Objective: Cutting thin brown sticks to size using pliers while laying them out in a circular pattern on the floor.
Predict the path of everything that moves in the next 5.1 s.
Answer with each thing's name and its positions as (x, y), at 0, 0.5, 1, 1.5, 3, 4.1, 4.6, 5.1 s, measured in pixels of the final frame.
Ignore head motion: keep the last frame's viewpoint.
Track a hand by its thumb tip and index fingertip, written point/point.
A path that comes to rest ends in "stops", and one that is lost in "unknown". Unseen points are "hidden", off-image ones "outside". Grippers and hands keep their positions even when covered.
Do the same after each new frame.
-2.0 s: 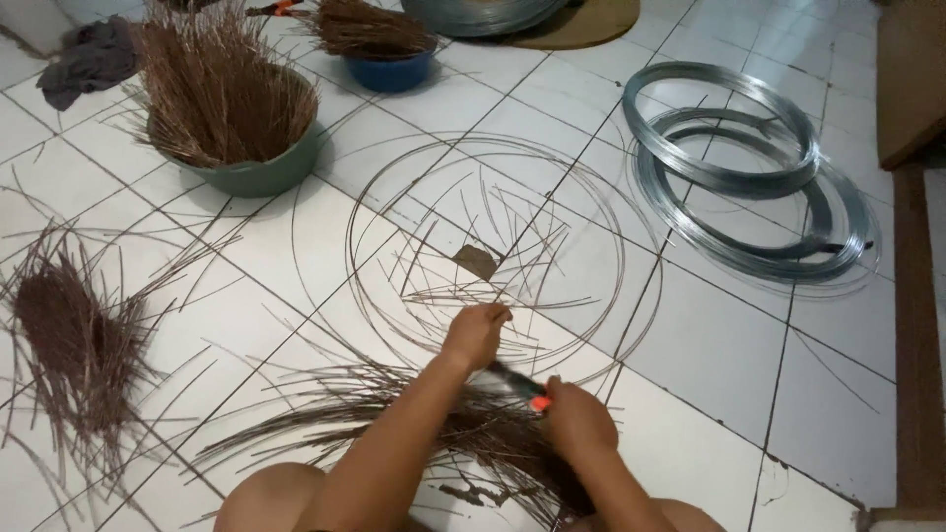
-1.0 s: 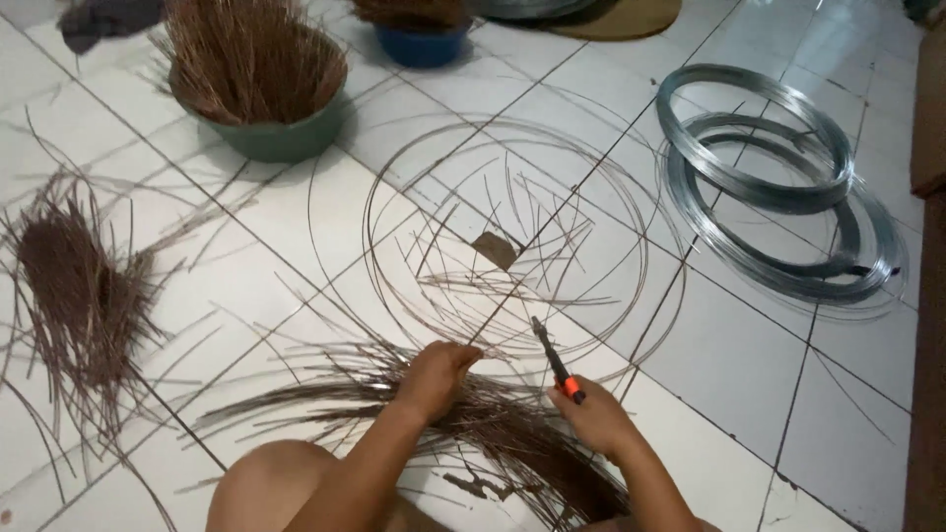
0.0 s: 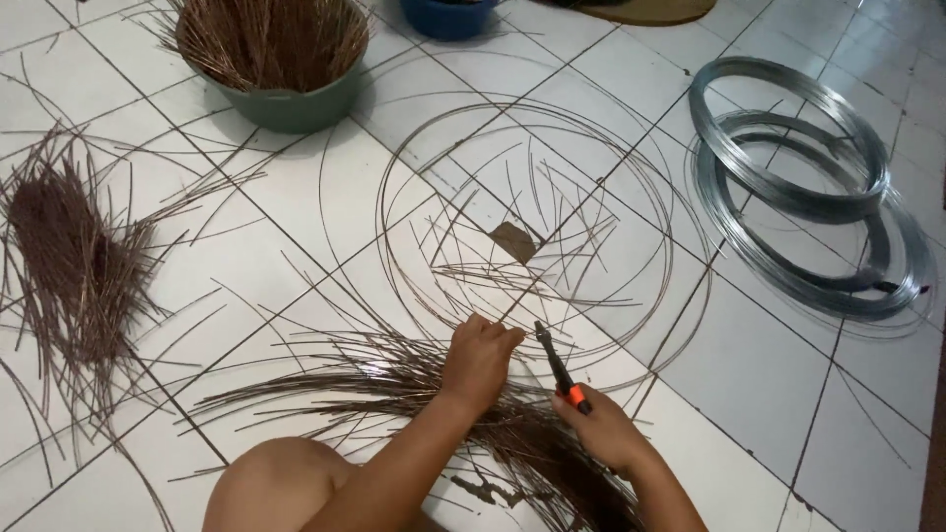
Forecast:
left hand: (504, 348)/(518, 332) (515, 336)/(520, 333) (517, 334)/(524, 335) (515, 329)/(525, 330) (519, 336)/(529, 334) (512, 334)/(520, 327) (544, 292)/(541, 293) (551, 313)/(551, 312)

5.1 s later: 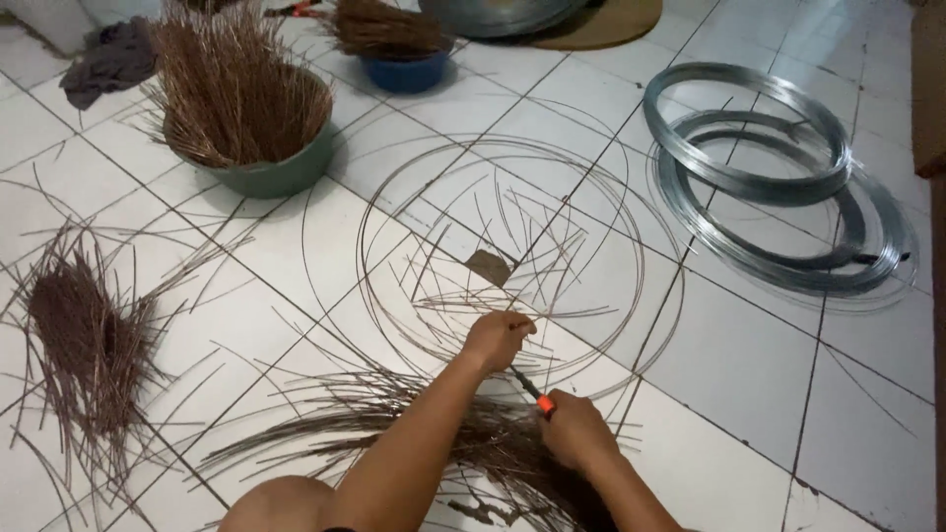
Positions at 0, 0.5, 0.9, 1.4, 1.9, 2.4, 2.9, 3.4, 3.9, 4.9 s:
black pliers with orange band: (534, 393) (578, 362) (576, 364) (577, 368) (574, 373) (548, 378) (549, 379) (554, 378) (549, 378) (549, 387)
left hand: (527, 331)/(529, 330) (502, 339)/(508, 341) (476, 365)/(484, 367) (464, 375)/(471, 373) (467, 378)/(464, 377) (493, 360)/(506, 347) (474, 364)/(488, 360) (499, 361)/(510, 352) (498, 358)/(510, 349) (530, 326)/(531, 333)
right hand: (536, 413)/(549, 424) (568, 387)/(579, 404) (566, 390)/(569, 405) (568, 395)/(575, 413) (564, 398)/(572, 422) (536, 399)/(546, 430) (542, 399)/(554, 433) (544, 400)/(552, 430) (540, 399)/(551, 431) (536, 404)/(553, 432)

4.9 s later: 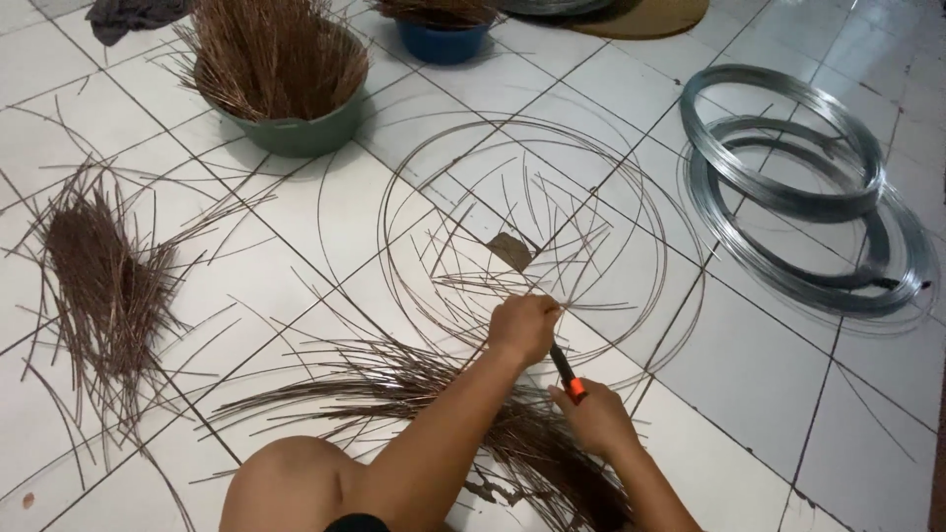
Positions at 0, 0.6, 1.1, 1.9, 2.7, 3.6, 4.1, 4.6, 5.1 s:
black pliers with orange band: (566, 371) (592, 360) (587, 362) (585, 360) (569, 360) (585, 358) (582, 357) stops
left hand: (554, 309)/(553, 316) (506, 340)/(509, 346) (496, 356)/(489, 357) (471, 337)/(459, 356) (498, 350)/(505, 355) (479, 263)/(485, 257) (537, 329)/(545, 336) (544, 324)/(556, 336) (541, 325)/(555, 338)
right hand: (552, 387)/(566, 416) (585, 384)/(589, 401) (578, 385)/(588, 412) (578, 382)/(585, 409) (562, 383)/(568, 402) (576, 378)/(582, 410) (575, 378)/(579, 405) (574, 373)/(582, 401) (569, 376)/(574, 399)

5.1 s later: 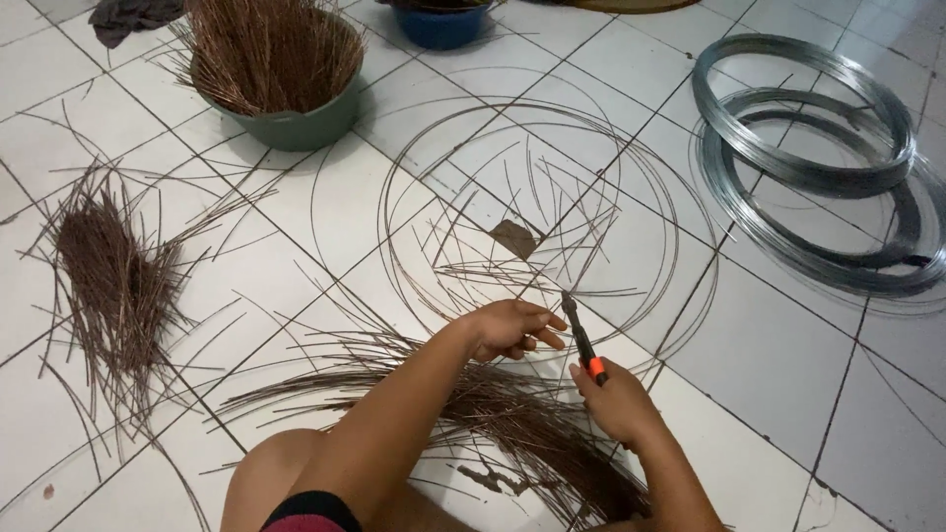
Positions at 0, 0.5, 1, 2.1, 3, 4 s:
black pliers with orange band: (584, 344) (582, 353) (585, 349) (570, 360) (568, 366) (638, 346)
left hand: (546, 317)/(561, 330) (534, 324)/(542, 338) (537, 319)/(548, 336) (528, 334)/(531, 348) (557, 310)/(563, 315) (504, 382)/(510, 372)
right hand: (576, 368)/(581, 392) (574, 378)/(582, 400) (576, 374)/(589, 400) (564, 384)/(578, 407) (566, 387)/(578, 399) (632, 376)/(636, 387)

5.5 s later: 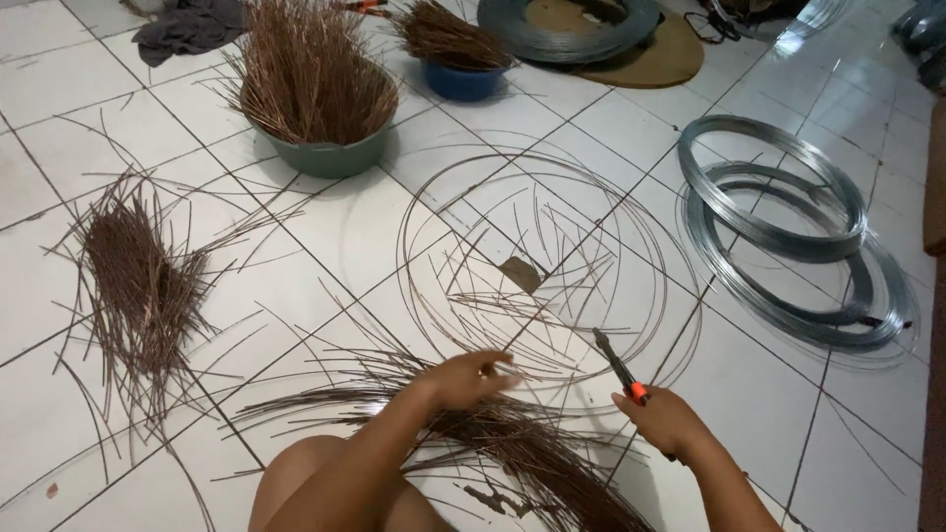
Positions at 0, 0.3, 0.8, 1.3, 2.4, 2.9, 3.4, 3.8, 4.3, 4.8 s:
black pliers with orange band: (622, 371) (617, 361) (604, 362) (602, 357) (604, 330) (595, 324) (606, 330) (603, 338) (590, 340) (585, 365)
left hand: (518, 379)/(509, 357) (521, 335)/(532, 341) (564, 340)/(576, 347) (567, 332)/(581, 342) (562, 311)/(569, 326) (550, 311)/(558, 328) (561, 316)/(570, 332) (551, 305)/(561, 316) (575, 284)/(581, 283) (572, 286)/(585, 285)
right hand: (616, 397)/(632, 423) (610, 387)/(624, 413) (598, 396)/(611, 414) (598, 390)/(610, 406) (610, 355)/(618, 368) (604, 352)/(615, 366) (615, 360)/(626, 374) (609, 368)/(618, 378) (597, 366)/(607, 379) (598, 385)/(609, 399)

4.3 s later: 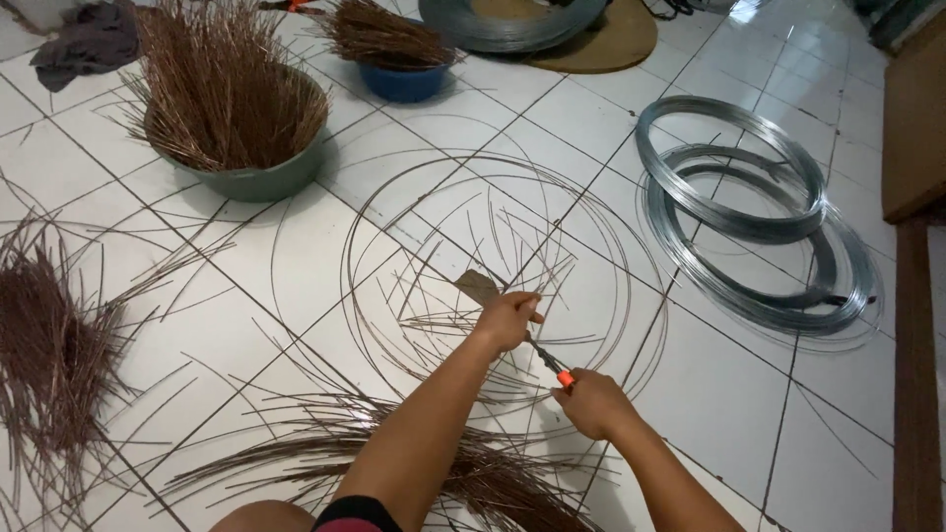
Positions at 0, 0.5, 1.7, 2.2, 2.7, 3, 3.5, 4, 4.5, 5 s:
black pliers with orange band: (550, 362) (547, 388) (580, 345) (587, 342) (575, 334) (573, 337) (572, 340) (578, 354) (572, 361) (558, 384)
left hand: (529, 303)/(537, 300) (526, 307)/(540, 302) (529, 359)/(538, 362) (532, 353)/(547, 347) (524, 332)/(537, 340) (525, 323)/(541, 334) (527, 326)/(542, 341) (524, 344)/(535, 360) (516, 342)/(524, 356) (537, 330)/(540, 329)
right hand: (558, 391)/(570, 402) (560, 411)/(573, 423) (578, 374)/(594, 391) (591, 374)/(607, 392) (572, 369)/(590, 379) (570, 369)/(589, 377) (572, 372)/(588, 386) (582, 386)/(594, 397) (586, 402)/(594, 405) (570, 418)/(585, 413)

